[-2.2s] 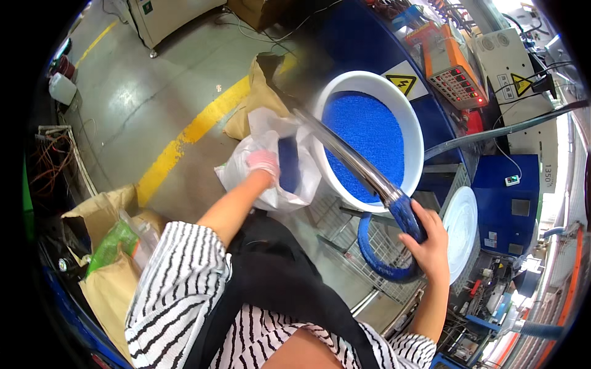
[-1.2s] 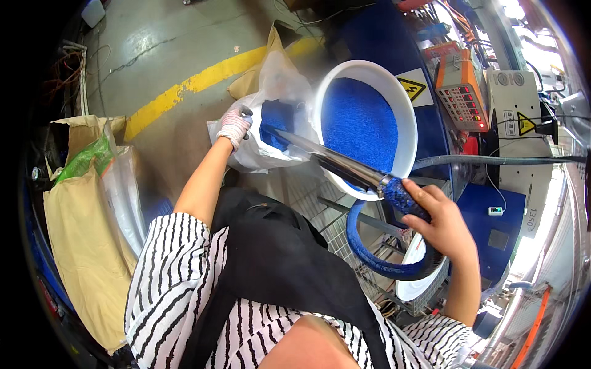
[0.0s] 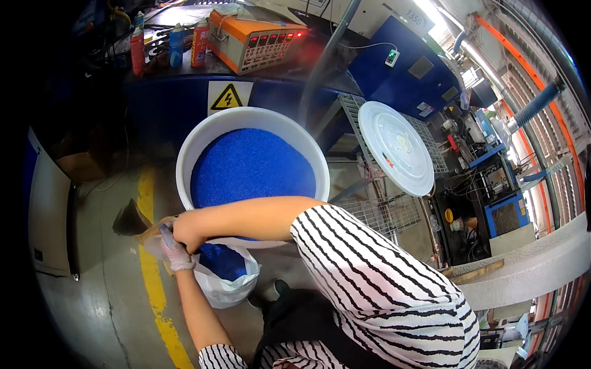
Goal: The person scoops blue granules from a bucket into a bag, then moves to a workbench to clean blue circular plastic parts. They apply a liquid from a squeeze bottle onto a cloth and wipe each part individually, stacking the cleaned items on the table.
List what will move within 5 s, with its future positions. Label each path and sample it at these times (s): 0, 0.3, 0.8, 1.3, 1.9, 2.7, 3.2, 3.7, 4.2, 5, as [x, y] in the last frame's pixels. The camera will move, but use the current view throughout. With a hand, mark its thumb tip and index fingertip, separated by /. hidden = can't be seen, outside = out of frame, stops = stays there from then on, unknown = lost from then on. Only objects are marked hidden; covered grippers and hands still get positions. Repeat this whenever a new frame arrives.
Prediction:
metal suction wand with ribbed hose: hidden hidden [227, 235] [227, 235] [227, 235] [227, 235] [210, 246] [227, 266] [227, 279] [274, 316]
white woven sack of blue granules: [217, 268] [212, 266] [226, 269] hidden hidden [217, 279] [210, 275] [211, 276] [214, 283] [221, 283]
left hand: [160, 226]/[177, 223] [195, 244]/[197, 243] [165, 248]/[166, 238] [228, 221]/[218, 224] [238, 206]/[230, 207] [251, 311]/[244, 320] [208, 265]/[191, 273] [231, 303]/[224, 302] [246, 316]/[237, 312] [255, 327]/[248, 323]
right hand: [192, 252]/[190, 244] [212, 262]/[210, 256] [246, 204]/[234, 195] [375, 75]/[380, 65] [375, 69]/[378, 62] [337, 170]/[320, 158] [235, 249]/[205, 222] [256, 258]/[226, 257] [256, 279]/[227, 269] [248, 256]/[244, 253]

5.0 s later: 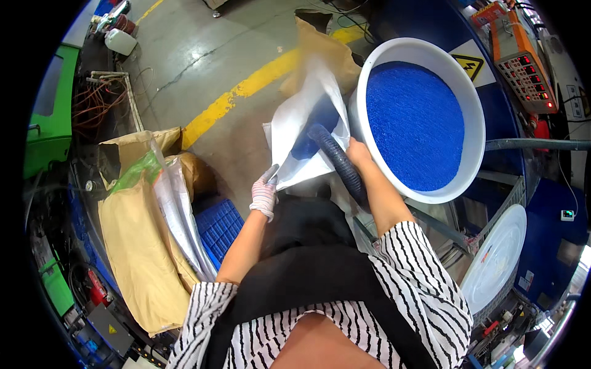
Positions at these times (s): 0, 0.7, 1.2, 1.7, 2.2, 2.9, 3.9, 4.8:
white woven sack of blue granules: [309, 129] [295, 152] [291, 156] [308, 173] [326, 164] [325, 164] [320, 167] [312, 146]
left hand: [275, 175]/[277, 167] [291, 125]/[267, 106] [275, 90]/[284, 91] [296, 124]/[296, 127] [342, 97]/[344, 97] [281, 180]/[301, 154] [263, 177]/[267, 176] [257, 148]/[258, 149]
right hand: [349, 147]/[349, 143] [321, 184]/[326, 177] [325, 189]/[325, 182] [318, 222]/[320, 212] [345, 207]/[345, 198] [308, 245]/[329, 245] [266, 192]/[275, 187] [257, 164]/[259, 166]

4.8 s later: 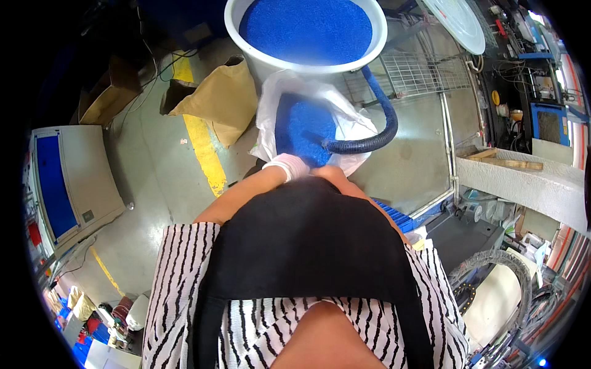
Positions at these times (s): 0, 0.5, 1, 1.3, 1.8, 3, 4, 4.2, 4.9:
metal suction wand with ribbed hose: [332, 146] [332, 146] [332, 146] [331, 123] [331, 124] [387, 98] [329, 106] [332, 105] [335, 106]
white woven sack of blue granules: [309, 125] [303, 110] [298, 109] stops
left hand: [302, 173]/[300, 173] [292, 147]/[292, 144] [218, 196]/[215, 194] [233, 217]/[232, 216] [240, 203]/[237, 200] [243, 205]/[241, 202] [243, 217]/[240, 213] stops
right hand: [313, 177]/[312, 176] [309, 153]/[308, 145] [346, 160]/[345, 140] [343, 129]/[339, 113] [348, 131]/[331, 117] [436, 111]/[411, 86] [342, 112]/[327, 90] [347, 110]/[335, 89] [356, 111]/[346, 90]

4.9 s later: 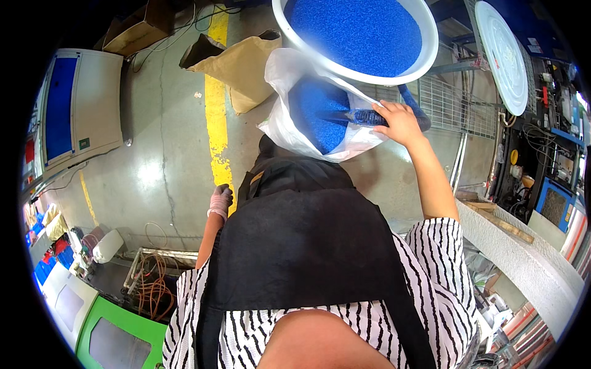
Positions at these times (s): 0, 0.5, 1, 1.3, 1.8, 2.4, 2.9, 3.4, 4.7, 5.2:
metal suction wand with ribbed hose: [358, 117] [345, 107] stops
white woven sack of blue granules: [316, 111] [309, 112] [319, 70] stops
brown paper sack: [238, 68] [238, 68] [238, 68] [238, 68] [236, 67] [189, 61] [158, 56] hidden outside outside
left hand: [230, 188]/[229, 184] [224, 180]/[225, 177] [203, 195]/[202, 193] [181, 191]/[184, 188] [167, 184]/[170, 181] [160, 127]/[168, 127] [130, 102]/[143, 97] [71, 54]/[87, 40] unknown
right hand: [377, 129]/[375, 105] [364, 148]/[369, 150] [233, 146]/[225, 129] [201, 95]/[204, 71] [211, 91]/[221, 88] [131, 23]/[153, 9] [117, 8]/[119, 12] unknown

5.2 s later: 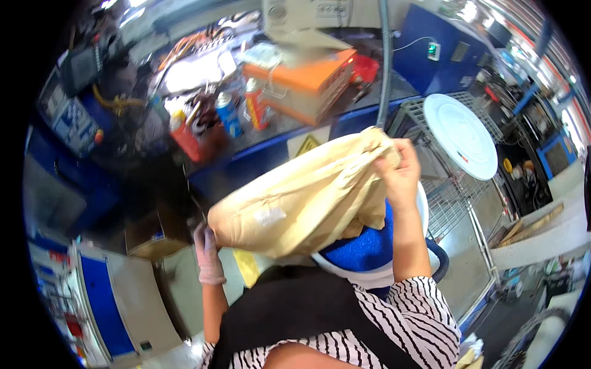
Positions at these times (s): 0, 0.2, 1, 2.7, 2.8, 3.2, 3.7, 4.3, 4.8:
brown paper sack: [305, 198] [307, 195] [357, 163] hidden hidden [522, 248] [552, 297] [525, 316] [525, 316]
left hand: [208, 230]/[208, 223] [213, 213]/[218, 209] [265, 118]/[282, 112] unknown
right hand: [372, 160]/[382, 146] [377, 162]/[384, 137] [479, 120]/[478, 114] unknown

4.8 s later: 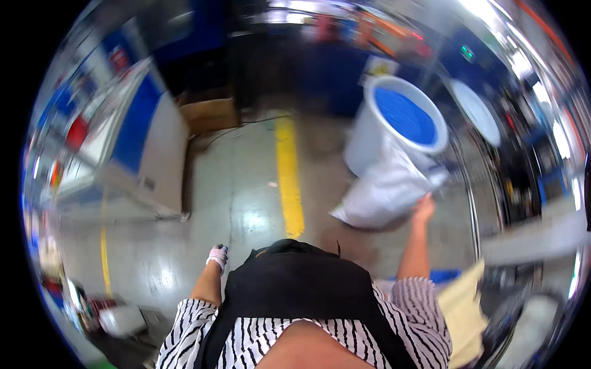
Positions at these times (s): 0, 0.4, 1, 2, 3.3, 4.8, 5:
left hand: [237, 242]/[235, 240] [212, 326]/[213, 325] [182, 311]/[185, 311] [78, 275]/[79, 274] [68, 234]/[70, 234] [54, 271]/[56, 273] [55, 269]/[57, 270]
right hand: [438, 202]/[434, 205] [187, 257]/[178, 255] [186, 211]/[198, 211] [105, 218]/[112, 215] [54, 122]/[50, 114] [53, 228]/[56, 226] [46, 228]/[47, 228]

